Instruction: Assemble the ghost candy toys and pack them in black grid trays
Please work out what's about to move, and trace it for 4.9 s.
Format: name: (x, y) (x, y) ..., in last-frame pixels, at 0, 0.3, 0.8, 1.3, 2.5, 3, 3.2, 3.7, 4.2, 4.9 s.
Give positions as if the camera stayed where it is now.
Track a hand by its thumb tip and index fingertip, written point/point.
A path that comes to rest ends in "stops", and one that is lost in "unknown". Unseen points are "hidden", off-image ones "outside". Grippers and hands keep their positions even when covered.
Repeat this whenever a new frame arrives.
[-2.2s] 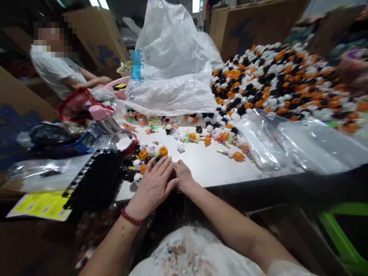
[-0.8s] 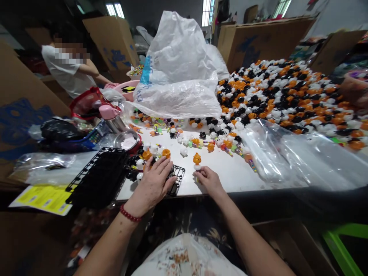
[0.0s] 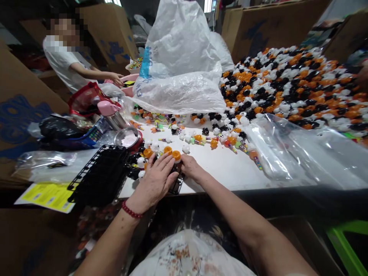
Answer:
orange pumpkin candy toy: (177, 156) (174, 155) (173, 149) stops
orange pumpkin candy toy: (199, 138) (199, 138) (199, 138) (199, 138) (175, 178) (176, 179) (175, 174) (175, 177) stops
left hand: (175, 173)/(177, 160) (176, 177)/(180, 162) (193, 198)/(192, 180) (194, 188)/(191, 172) (176, 198)/(180, 189) (176, 199)/(180, 190) (175, 197)/(180, 186) (159, 153)/(166, 154) (156, 156)/(163, 146) (155, 165)/(162, 155)
right hand: (177, 163)/(175, 164) (178, 165)/(174, 165) (210, 142)/(212, 139) (204, 142)/(203, 142) (179, 181)/(178, 181) (178, 182)/(179, 183) (178, 182)/(176, 184) (169, 155)/(162, 150) (177, 183)/(174, 182) (181, 184)/(177, 180)

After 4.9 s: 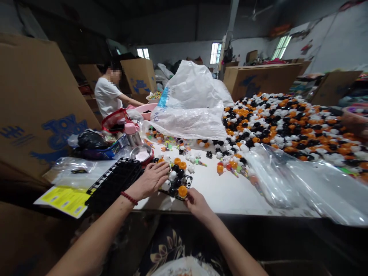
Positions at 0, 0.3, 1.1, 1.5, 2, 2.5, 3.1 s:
white ghost toy with green collar: (193, 159) (193, 159) (201, 171) (193, 177) (189, 180) hidden hidden
left hand: (167, 177)/(173, 170) (173, 186)/(178, 171) (178, 196)/(189, 187) (181, 194)/(190, 184) (184, 195)/(191, 184) (193, 191)/(197, 179) (192, 190)/(194, 177)
right hand: (186, 200)/(184, 196) (201, 167)/(199, 164) (197, 181)/(197, 182) (187, 188)/(186, 186) (189, 190)/(185, 188) (233, 171)/(231, 169) (194, 178)/(193, 178)

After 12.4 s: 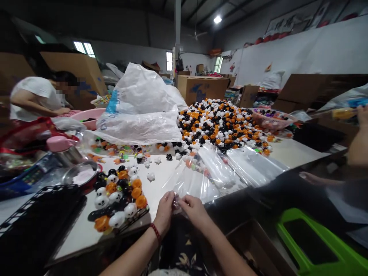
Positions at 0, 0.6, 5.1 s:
black grid tray of toys: (118, 202) (118, 202) (146, 229)
clear plastic bag: (187, 182) (197, 178) (133, 177)
left hand: (175, 190)/(176, 198) (182, 183)/(171, 198) (109, 224)/(114, 218)
right hand: (179, 200)/(181, 208) (200, 178)/(203, 186) unknown

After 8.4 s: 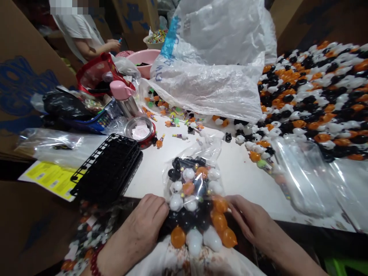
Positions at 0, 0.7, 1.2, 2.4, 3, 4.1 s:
black grid tray of toys: (197, 205) (199, 205) (198, 204) (192, 161) stops
clear plastic bag: (194, 175) (197, 186) (199, 196) (192, 159) (196, 162) (196, 166)
small white packet: hidden hidden hidden hidden (138, 125) (189, 161)
left hand: (156, 214)/(167, 219) (156, 228)/(164, 238) (165, 245)/(165, 256) unknown
right hand: (230, 209)/(223, 209) (240, 236)/(233, 233) (247, 260)/outside (212, 198)/(209, 199) (211, 195)/(213, 184) (206, 190)/(202, 190)

